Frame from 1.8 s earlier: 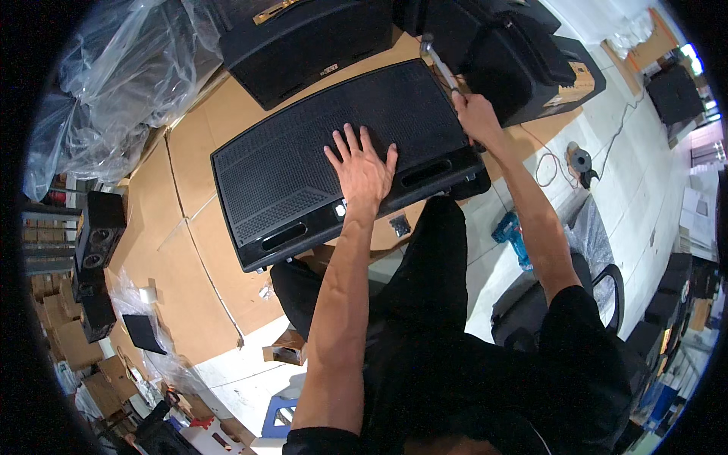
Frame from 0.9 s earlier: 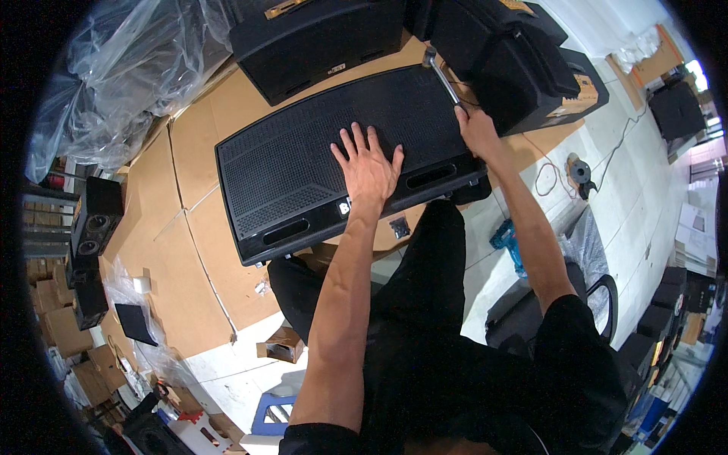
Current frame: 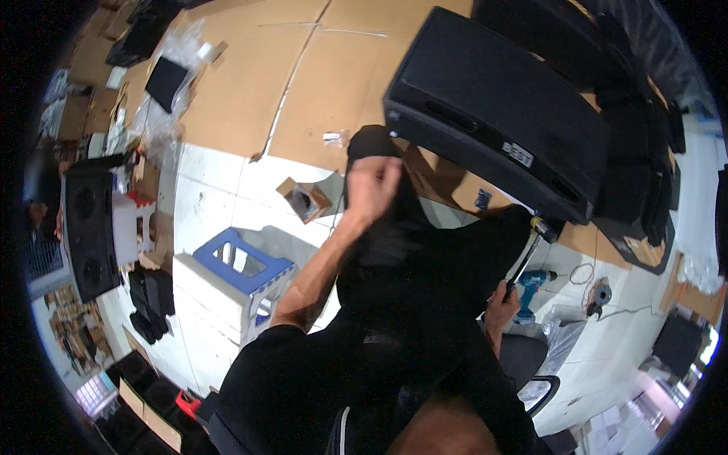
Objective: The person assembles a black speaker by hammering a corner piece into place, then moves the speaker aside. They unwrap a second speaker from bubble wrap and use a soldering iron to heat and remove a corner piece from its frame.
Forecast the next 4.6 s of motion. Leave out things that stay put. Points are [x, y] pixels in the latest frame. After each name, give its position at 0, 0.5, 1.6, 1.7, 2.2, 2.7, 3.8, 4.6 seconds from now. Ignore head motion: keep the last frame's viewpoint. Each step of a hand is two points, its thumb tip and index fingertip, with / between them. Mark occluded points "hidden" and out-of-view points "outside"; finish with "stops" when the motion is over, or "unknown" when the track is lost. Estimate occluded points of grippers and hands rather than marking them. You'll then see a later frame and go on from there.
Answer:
mallet with metal handle: [523, 262] [505, 264] [510, 314] stops
small clear plastic bag of parts: [334, 139] [334, 146] [455, 243] [457, 249] [451, 255] [448, 257] [448, 256] [298, 165]
left hand: [396, 164]/[393, 164] [330, 153]/[326, 140] [452, 246]/[459, 237] [455, 255]/[465, 244] [445, 261]/[460, 251] [447, 270]/[451, 258] [445, 265]/[453, 257] [304, 167]/[301, 166]
right hand: [504, 283]/[498, 292] [494, 292]/[500, 294] [499, 279]/[502, 276] [499, 271]/[506, 266] [462, 271]/[467, 265] [465, 270]/[464, 265] [464, 269]/[466, 263] [485, 263]/[487, 262]

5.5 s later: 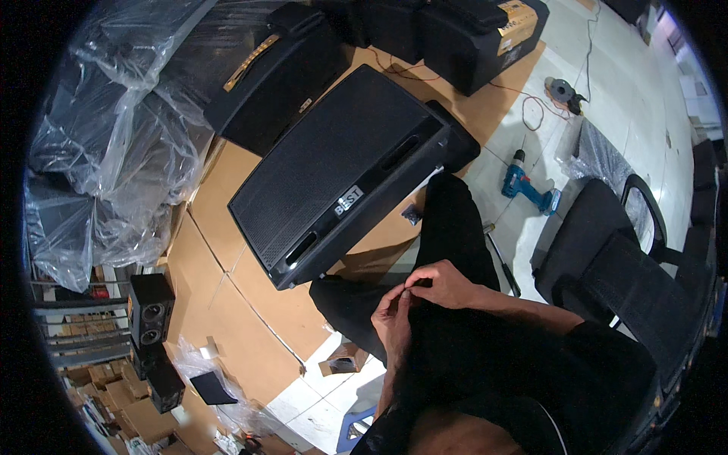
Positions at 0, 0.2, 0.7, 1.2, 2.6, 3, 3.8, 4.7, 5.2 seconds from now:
mallet with metal handle: [500, 258] [500, 258] [501, 263] hidden [535, 205] [390, 105] [244, 200] stops
left hand: [406, 293]/[406, 286] [410, 292]/[410, 286] [359, 293]/[360, 290] [236, 219]/[240, 217] [239, 202]/[237, 204] [240, 203]/[237, 203] [241, 202]/[242, 201] stops
right hand: [412, 291]/[410, 285] [422, 287]/[418, 280] [495, 265]/[503, 259] [511, 264]/[513, 262] [532, 220]/[536, 230] [375, 124]/[370, 117] [269, 193]/[276, 188] stops

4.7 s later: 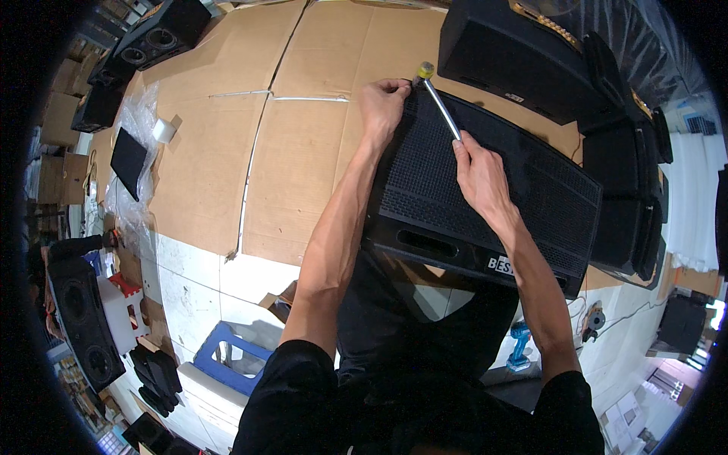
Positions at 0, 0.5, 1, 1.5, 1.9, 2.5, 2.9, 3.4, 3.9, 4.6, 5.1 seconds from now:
mallet with metal handle: [452, 125] [452, 122] [450, 126] [456, 120] [460, 126] [474, 134] [473, 134] [451, 127] [450, 126] [451, 125] [456, 121]
left hand: [406, 89]/[406, 86] [406, 90]/[405, 87] [406, 90]/[406, 87] [394, 84]/[392, 80] [398, 85]/[398, 81] [408, 90]/[409, 83] [406, 93]/[408, 93] [410, 92]/[407, 85] stops
right hand: [460, 143]/[463, 137] [459, 142]/[462, 136] [458, 144]/[462, 138] [463, 141]/[468, 133] [466, 149]/[471, 140] [478, 158]/[481, 150] [478, 159]/[482, 151] [459, 147]/[464, 139] [460, 146]/[462, 139] [461, 144]/[465, 137] [463, 142]/[467, 135]

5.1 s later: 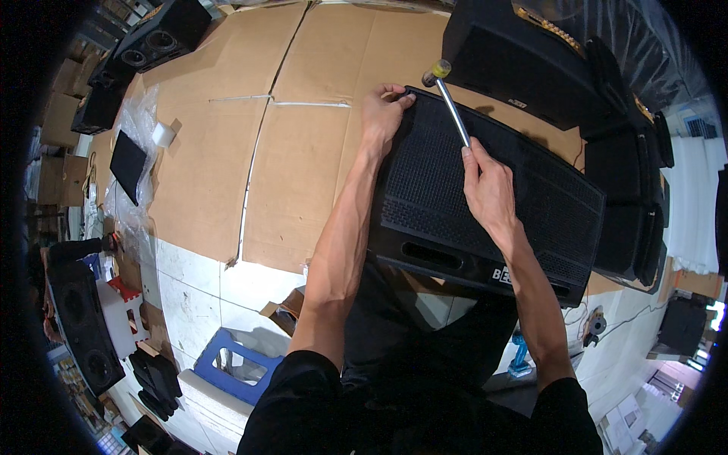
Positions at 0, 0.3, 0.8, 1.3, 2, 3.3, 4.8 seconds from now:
mallet with metal handle: [461, 130] [460, 127] [466, 121] [453, 131] [462, 134] [476, 373] [475, 370]
left hand: [414, 97]/[405, 92] [407, 96]/[403, 91] [396, 91]/[399, 92] [398, 89]/[401, 94] [396, 88]/[396, 90] [489, 283]/[506, 259] [373, 152]/[352, 162]
right hand: [468, 152]/[472, 144] [469, 149]/[472, 143] [472, 148]/[474, 139] [469, 149]/[471, 141] [476, 156]/[479, 147] [470, 362]/[462, 361] [582, 245]/[584, 249]

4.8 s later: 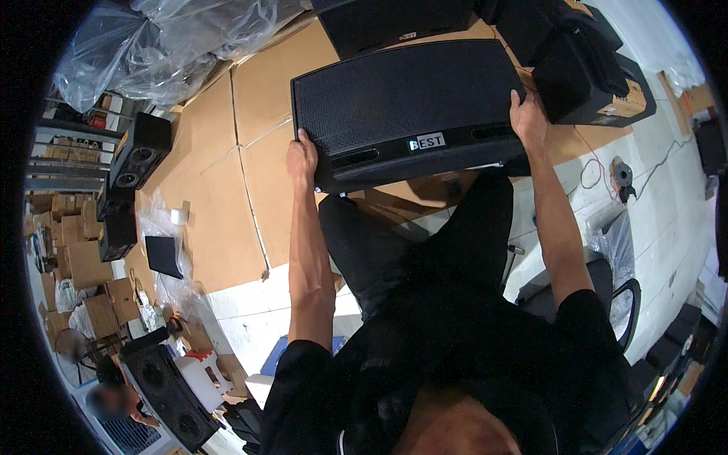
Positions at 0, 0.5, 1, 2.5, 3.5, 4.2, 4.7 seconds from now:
black speaker with BEST logo: [412, 111] [411, 111] [410, 112] [419, 114] [429, 112] stops
left hand: [301, 129]/[300, 146] [309, 129]/[297, 151] [314, 130]/[297, 151] [292, 135]/[284, 164] [290, 132]/[281, 158] [282, 136]/[273, 158] [292, 133]/[280, 157]
right hand: [515, 92]/[528, 97] [516, 95]/[528, 101] [505, 95]/[528, 104] [527, 95]/[525, 116] [539, 104]/[529, 111] [529, 103]/[526, 110] [531, 105]/[528, 119]

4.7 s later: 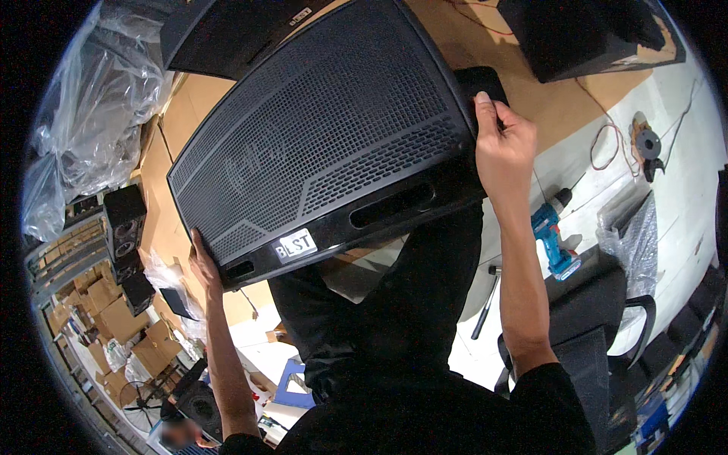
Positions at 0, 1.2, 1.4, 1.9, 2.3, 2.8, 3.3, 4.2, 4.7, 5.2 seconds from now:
black speaker with BEST logo: [324, 142] [293, 162] [289, 165] [297, 175] [303, 179] [266, 181] [287, 186] [308, 236] [317, 227] [155, 287]
left hand: [193, 233]/[205, 240] [200, 219]/[214, 226] [203, 224]/[214, 232] [210, 232]/[224, 244] [213, 233]/[231, 250] [227, 240]/[238, 251] [236, 245]/[242, 251] [296, 388]/[308, 384] [334, 319]/[366, 289] [232, 338]/[219, 319]
right hand: [480, 98]/[479, 121] [502, 61]/[523, 85] [482, 65]/[505, 85] [493, 102]/[513, 115] [501, 108]/[516, 122] [298, 46]/[323, 33] [284, 113]/[322, 91] [273, 177]/[309, 138] [275, 176]/[309, 148] [98, 356]/[86, 340]

